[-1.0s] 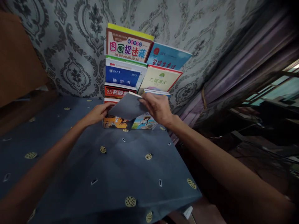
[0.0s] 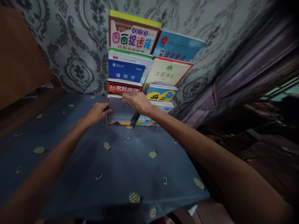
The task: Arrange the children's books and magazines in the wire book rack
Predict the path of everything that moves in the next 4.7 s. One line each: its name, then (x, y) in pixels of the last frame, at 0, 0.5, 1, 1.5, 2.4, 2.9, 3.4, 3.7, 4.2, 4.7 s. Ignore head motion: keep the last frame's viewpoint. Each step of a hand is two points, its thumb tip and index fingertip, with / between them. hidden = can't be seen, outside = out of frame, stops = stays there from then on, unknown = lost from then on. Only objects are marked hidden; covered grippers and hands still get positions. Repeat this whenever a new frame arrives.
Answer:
left hand: (113, 110)/(110, 112) (112, 112)/(109, 115) (111, 110)/(106, 112) (110, 111)/(105, 111) (110, 114)/(105, 110) (115, 114)/(115, 112) (152, 89)/(153, 90) (154, 86)/(157, 87) (154, 90)/(153, 91) (141, 77)/(144, 79)
right hand: (122, 99)/(123, 101) (120, 105)/(121, 107) (117, 104)/(118, 106) (136, 121)/(134, 116) (135, 122)/(134, 112) (164, 95)/(160, 92) (166, 101)/(162, 99) (166, 102)/(161, 101) (169, 102)/(164, 99) (169, 102)/(166, 97)

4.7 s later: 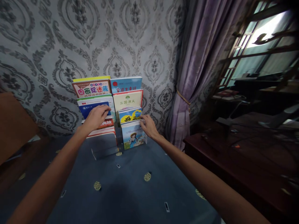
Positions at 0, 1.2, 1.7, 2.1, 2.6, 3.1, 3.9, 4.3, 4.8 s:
left hand: (108, 112)/(112, 111) (126, 122)/(126, 123) (124, 121)/(126, 123) (125, 124)/(128, 125) (130, 152)/(136, 151) (127, 150)/(131, 143) (128, 149)/(129, 141) (129, 151)/(129, 143) (127, 150)/(124, 139)
right hand: (141, 121)/(137, 117) (140, 125)/(138, 125) (138, 124)/(138, 127) (138, 125)/(138, 128) (137, 124)/(137, 125) (135, 123)/(134, 124) (135, 123)/(136, 126) (133, 124)/(135, 125) (136, 119)/(136, 119)

